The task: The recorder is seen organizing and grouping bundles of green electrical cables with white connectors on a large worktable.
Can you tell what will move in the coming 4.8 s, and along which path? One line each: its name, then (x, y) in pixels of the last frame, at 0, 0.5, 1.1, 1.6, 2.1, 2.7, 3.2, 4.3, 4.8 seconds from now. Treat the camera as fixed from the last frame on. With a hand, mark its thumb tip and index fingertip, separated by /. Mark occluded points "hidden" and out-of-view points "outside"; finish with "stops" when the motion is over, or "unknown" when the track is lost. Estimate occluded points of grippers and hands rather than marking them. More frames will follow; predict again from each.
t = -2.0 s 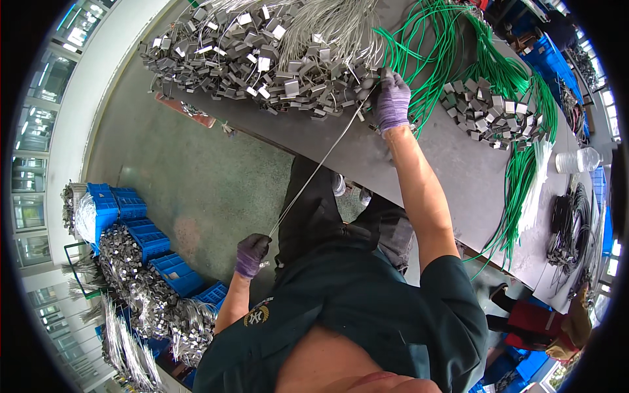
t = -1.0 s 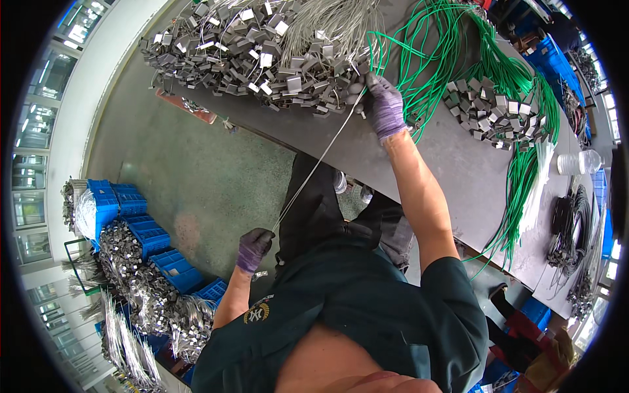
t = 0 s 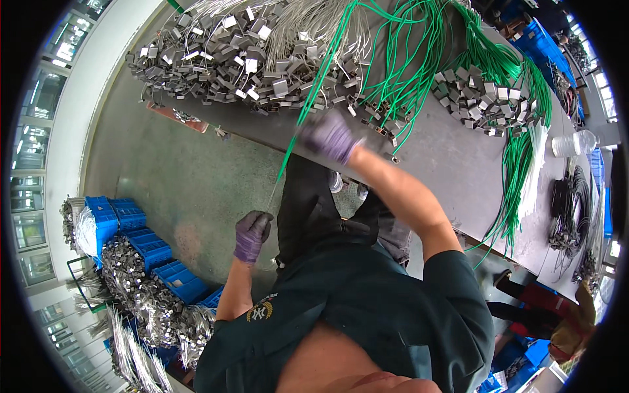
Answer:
silver wires with metal end blocks: (272, 196) (260, 239) (261, 235) (281, 184) (305, 135) (335, 143) (332, 149) (320, 176) (319, 171)
green cable sleeves: (324, 69) (320, 84) (298, 85) (323, 72) (367, 26) (381, 60) (374, 68) (352, 93) (355, 92)
left hand: (267, 217)/(271, 219) (265, 214)/(269, 214) (266, 213)/(271, 215) (273, 204)/(277, 205) (295, 176)/(301, 182) (326, 173)/(330, 178) (325, 171)/(330, 180) (312, 126)/(311, 135) (309, 110)/(316, 115)
right hand: (295, 131)/(305, 135) (274, 159)/(283, 161) (270, 169)/(283, 173) (304, 117)/(307, 117) (369, 16)/(366, 24) (366, 81)/(366, 84) (357, 89)/(360, 95) (330, 130)/(332, 126) (334, 117)/(339, 126)

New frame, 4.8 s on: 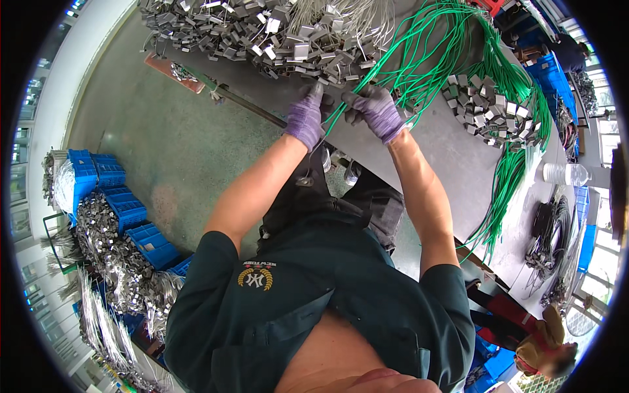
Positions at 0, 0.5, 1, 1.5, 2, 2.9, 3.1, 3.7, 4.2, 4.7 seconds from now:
silver wires with metal end blocks: (319, 144) (363, 109) (361, 117) (363, 124) (364, 119) hidden hidden hidden hidden hidden
green cable sleeves: (371, 73) (408, 65) (401, 81) (404, 81) (396, 79) hidden hidden hidden hidden hidden
bundle of green cables with metal ends: (427, 65) (427, 65) (427, 65) (427, 65) (427, 65) (427, 78) (426, 76) (434, 72) (440, 62) (406, 59)
left hand: (321, 81)/(326, 89) (354, 116)/(353, 108) (360, 120)/(352, 137) (370, 114)/(370, 130) (370, 74)/(380, 96) (415, 68)/(386, 51) (412, 68)/(382, 51) (418, 69)/(401, 79) (417, 80)/(410, 89) (369, 99)/(366, 92)
right hand: (346, 93)/(349, 103) (395, 70)/(394, 74) (388, 86)/(387, 94) (402, 84)/(399, 88) (384, 85)/(385, 96) (431, 102)/(432, 99) (426, 99)/(424, 98) (406, 91)/(402, 95) (400, 84)/(404, 98) (422, 80)/(410, 82)

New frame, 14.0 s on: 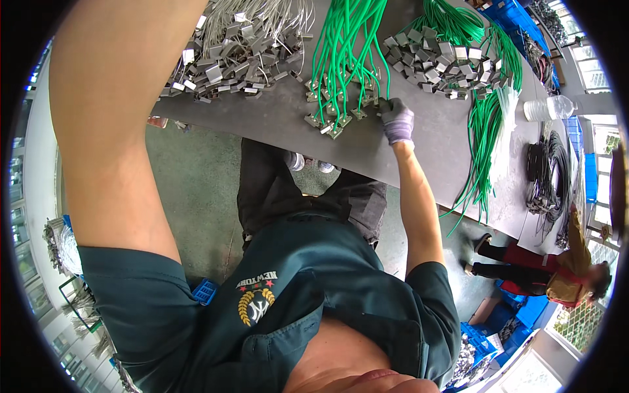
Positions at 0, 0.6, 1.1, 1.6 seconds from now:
right hand: (380, 100)/(387, 106) (356, 123)/(356, 109) (329, 152)/(323, 125) (334, 139)/(333, 123)

